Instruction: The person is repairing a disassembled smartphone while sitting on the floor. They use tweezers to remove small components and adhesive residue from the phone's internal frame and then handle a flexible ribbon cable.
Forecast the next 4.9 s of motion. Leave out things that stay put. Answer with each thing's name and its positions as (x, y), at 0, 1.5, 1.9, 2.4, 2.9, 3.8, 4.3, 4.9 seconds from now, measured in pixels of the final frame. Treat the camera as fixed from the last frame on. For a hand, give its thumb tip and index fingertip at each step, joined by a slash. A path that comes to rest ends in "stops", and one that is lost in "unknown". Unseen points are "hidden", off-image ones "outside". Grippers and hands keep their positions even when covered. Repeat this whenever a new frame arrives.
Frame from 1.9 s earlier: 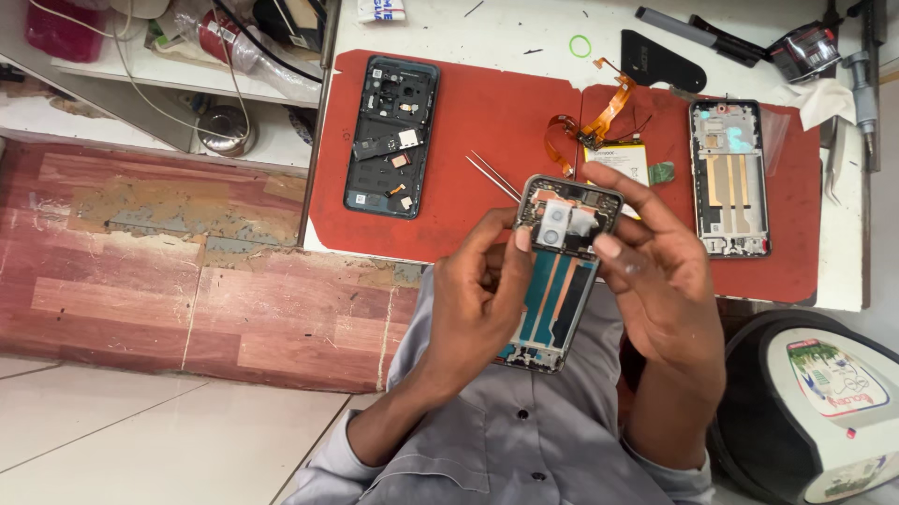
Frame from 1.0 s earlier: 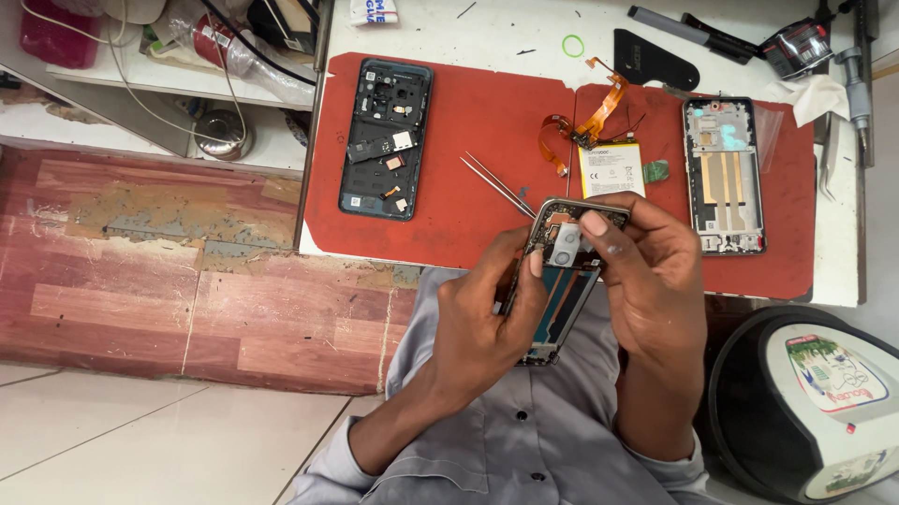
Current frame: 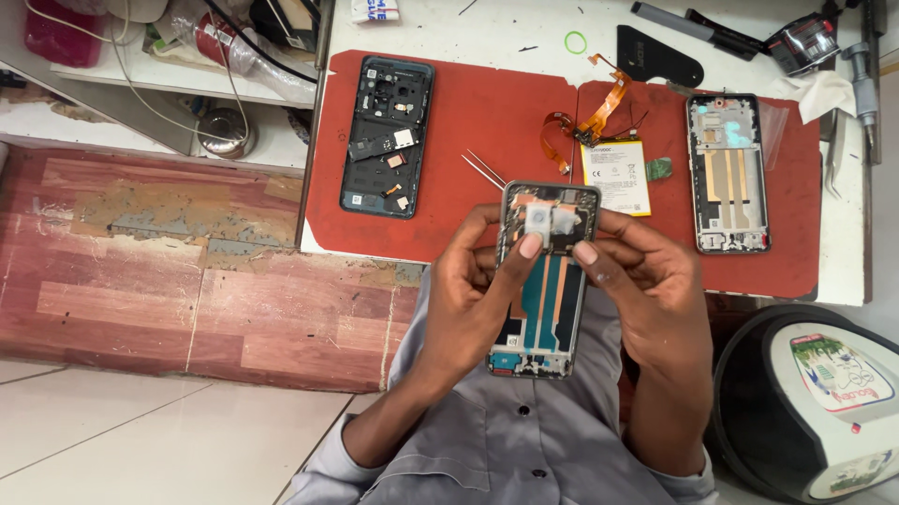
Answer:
phone frame with motherboard and teal film: (541, 279) (551, 289) (577, 302) (572, 317) (556, 334) (543, 322) (529, 301) (520, 295)
small blue adhesive film piece: hidden hidden (603, 381) (584, 406) hidden hidden hidden hidden
left hand: (534, 241)/(530, 221) (554, 257)/(534, 182) (532, 246)/(517, 171) (543, 244)/(541, 172) (549, 261)/(528, 165) (541, 249)/(561, 189) (525, 228)/(529, 183) (521, 235)/(512, 182)
right hand: (586, 253)/(580, 212) (604, 258)/(589, 217) (606, 246)/(606, 184) (616, 260)/(627, 190) (607, 285)/(664, 201) (577, 308)/(631, 227) (597, 265)/(608, 204) (579, 261)/(591, 198)

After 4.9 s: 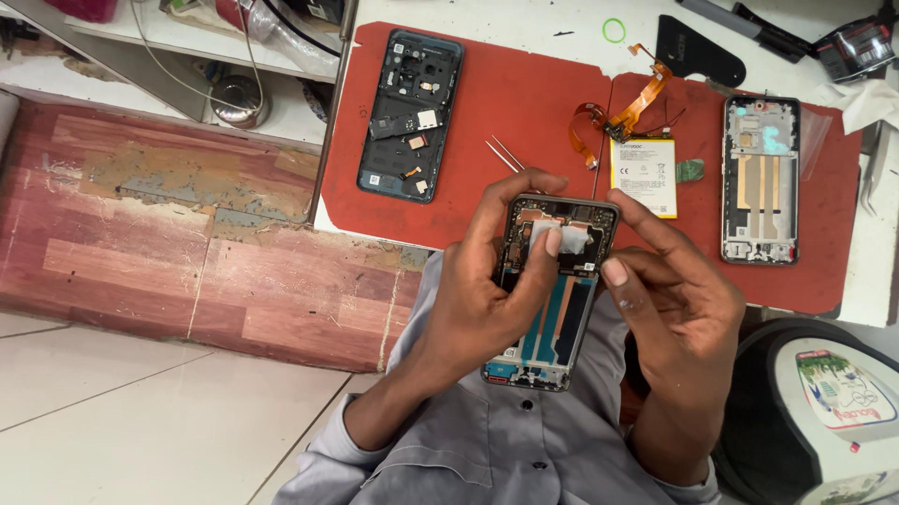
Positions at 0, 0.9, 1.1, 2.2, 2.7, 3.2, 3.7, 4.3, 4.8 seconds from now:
phone frame with motherboard and teal film: (548, 295) (544, 302) (535, 311) (509, 323) (528, 329) (488, 282) (494, 287) (486, 257) (482, 272)
orange flexible ribbon cable: (625, 119) (625, 119) (625, 119) (625, 119) (625, 119) (625, 119) (631, 173) (700, 163) (601, 182)
left hand: (555, 233)/(550, 177) (539, 236)/(521, 163) (541, 255)/(515, 177) (522, 277)/(489, 191) (545, 279)/(524, 194) (490, 228)/(480, 166) (470, 215)/(491, 169) (430, 198)/(471, 143) (443, 194)/(494, 159)
right hand: (611, 264)/(628, 200) (765, 300)/(737, 355) (786, 321)/(761, 385) (577, 349)/(575, 292) (606, 384)/(587, 330) (720, 211)/(732, 178) (623, 195)/(633, 179) (717, 181)/(738, 159) (634, 199)/(642, 178)

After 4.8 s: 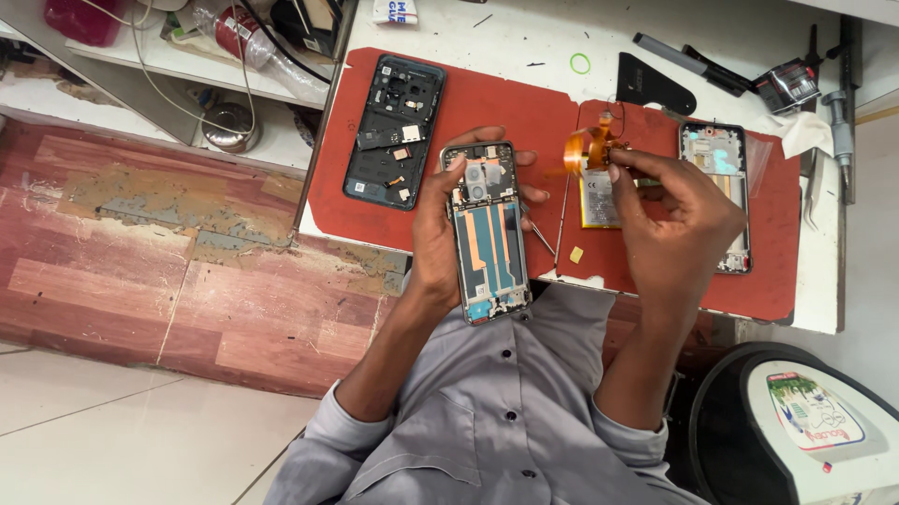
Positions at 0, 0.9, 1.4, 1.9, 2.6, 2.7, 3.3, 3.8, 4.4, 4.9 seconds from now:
phone frame with motherboard and teal film: (486, 233) (454, 224) (438, 286) (487, 221) (466, 200) (465, 200) (467, 203) (467, 204) (469, 203) (317, 207)
orange flexible ribbon cable: (590, 147) (578, 129) stops
metal tweezers: (541, 237) (541, 237) (561, 210) (573, 286) (552, 282) (552, 282) (546, 282) (536, 279) (539, 283) (575, 239)
small blue adhesive film piece: hidden hidden hidden hidden (507, 277) (505, 277) (506, 278) (506, 276) (517, 279) (537, 219)
left hand: (455, 159)/(498, 133) (373, 161)/(437, 119) (402, 211)/(473, 197) (424, 155)/(486, 116) (385, 148)/(442, 96) (386, 148)/(440, 98) (387, 153)/(442, 102) (392, 154)/(443, 105) (391, 149)/(447, 105) (222, 191)/(261, 125)
right hand: (617, 168)/(623, 148) (564, 209)/(578, 189) (578, 225)/(581, 217) (584, 294)/(574, 282) (564, 293)/(578, 269) (562, 293)/(575, 271) (561, 288)/(560, 260) (546, 286)/(544, 266) (545, 287)/(544, 281) (547, 225)/(539, 224)

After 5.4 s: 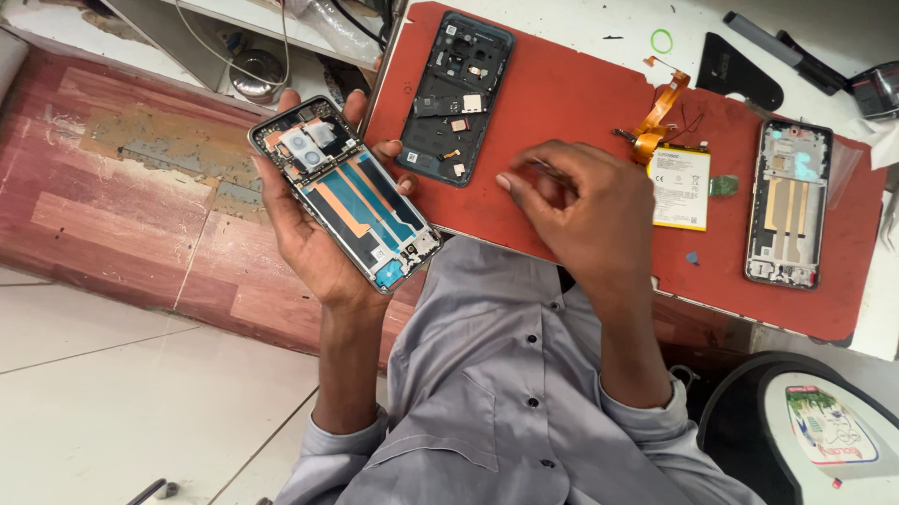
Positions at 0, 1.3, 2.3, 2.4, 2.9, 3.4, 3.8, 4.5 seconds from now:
phone frame with motherboard and teal film: (346, 194) (411, 191) (411, 211) (412, 210) (416, 209) (418, 215) (423, 209) (458, 202)
metal tweezers: (551, 174) (594, 283) (589, 292) (589, 292) (581, 293) (581, 303) (599, 272) (608, 280)
left hand: (250, 170)/(288, 103) (295, 221)/(311, 93) (296, 279)/(295, 143) (298, 278)/(302, 147) (307, 271)/(310, 137) (316, 287)/(310, 146) (303, 252)/(315, 133) (343, 223)/(376, 123)
right hand: (503, 179)/(523, 164) (544, 263)/(545, 252) (538, 255)/(550, 249) (540, 254)/(547, 244) (528, 257)/(542, 235) (528, 263)/(544, 242) (568, 260)/(590, 237) (558, 271)/(558, 272)

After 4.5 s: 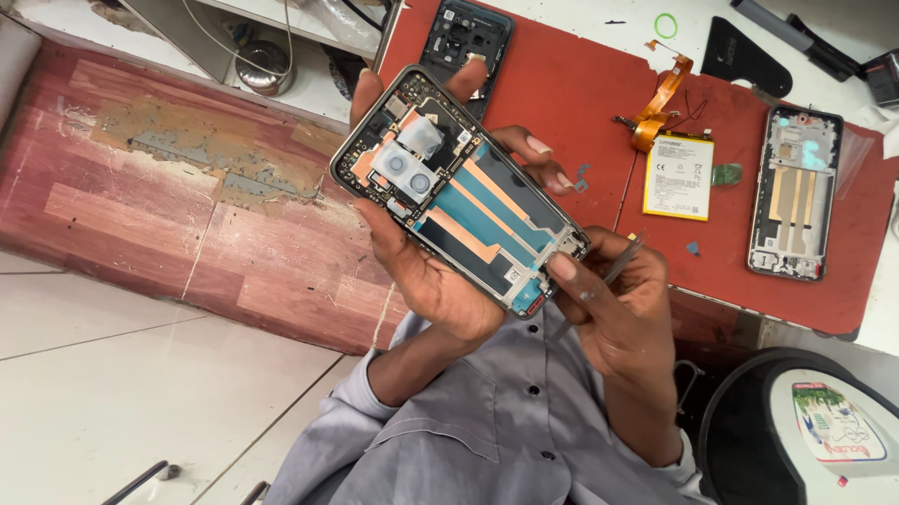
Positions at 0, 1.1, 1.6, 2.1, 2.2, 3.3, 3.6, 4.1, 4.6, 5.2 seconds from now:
phone frame with motherboard and teal film: (462, 191) (475, 184) (488, 187) (322, 162) (338, 172) (350, 161) (367, 156) (421, 161) (462, 170) (461, 173)
metal tweezers: (612, 272) (614, 263) (624, 267) hidden hidden (507, 144) (538, 176) (599, 240) (588, 283) (590, 279)
tiny component with short orange flex: hidden hidden hidden (455, 142) (455, 142) (432, 146) (460, 136) (505, 221) (510, 250) (508, 253)
left hand: (346, 209)/(380, 109) (367, 184)/(418, 85) (383, 181)/(426, 94) (216, 157)/(236, 77) (235, 162)/(255, 84) (248, 140)/(281, 65) (266, 131)/(305, 57) (331, 120)/(376, 52) (383, 119)/(431, 57) (386, 122)/(431, 60)
right hand: (562, 262)/(562, 263) (559, 252)/(558, 249) (566, 259)/(564, 259) (625, 193)/(632, 128) (586, 173)/(583, 137) (437, 145)/(430, 128) (469, 138)/(476, 119) (518, 212)/(520, 189) (529, 250)/(515, 228) (512, 256)/(515, 231)

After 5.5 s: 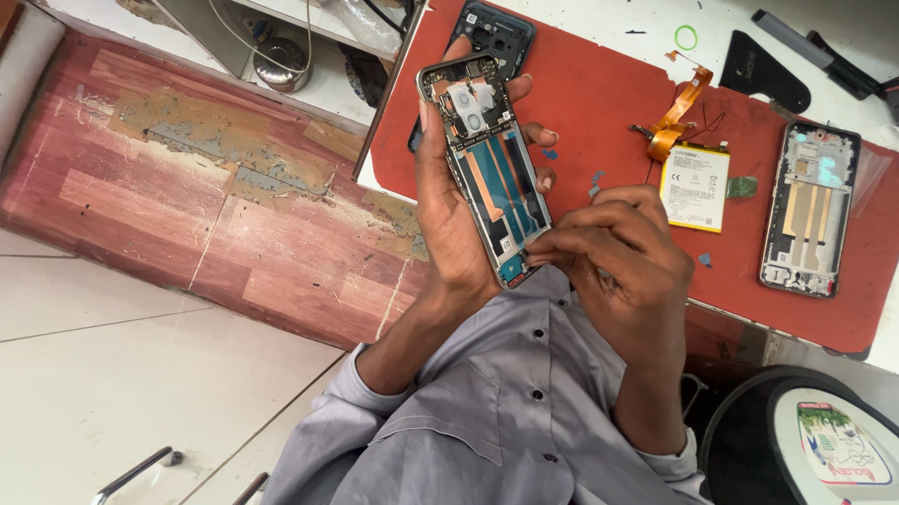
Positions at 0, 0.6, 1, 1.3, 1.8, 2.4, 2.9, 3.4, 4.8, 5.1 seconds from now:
phone frame with motherboard and teal film: (486, 173) (487, 171) (479, 169) (478, 171) (472, 169) (484, 181) (483, 181) (481, 186) (506, 178) (489, 172)
metal tweezers: (611, 282) (599, 285) (591, 288) (590, 293) (622, 273) (636, 292) (642, 299) (648, 294) hidden hidden
tiny component with short orange flex: (531, 254) (532, 252) (526, 248) (523, 248) hidden hidden hidden hidden (560, 283) (549, 270)
left hand: (413, 117)/(460, 57) (416, 117)/(458, 59) (409, 119)/(449, 59) (408, 119)/(446, 60) (401, 123)/(436, 61) (407, 146)/(437, 78) (407, 144)/(436, 78) (393, 160)/(427, 92) (391, 137)/(456, 60) (377, 144)/(440, 63)
right hand: (534, 254)/(540, 233) (543, 249)/(541, 230) (529, 249)/(535, 230) (523, 254)/(531, 235) (548, 267)/(530, 241) (563, 279)/(553, 251) (546, 283)/(548, 253) (547, 280)/(562, 256) (621, 354)/(583, 342) (544, 395)/(514, 368)

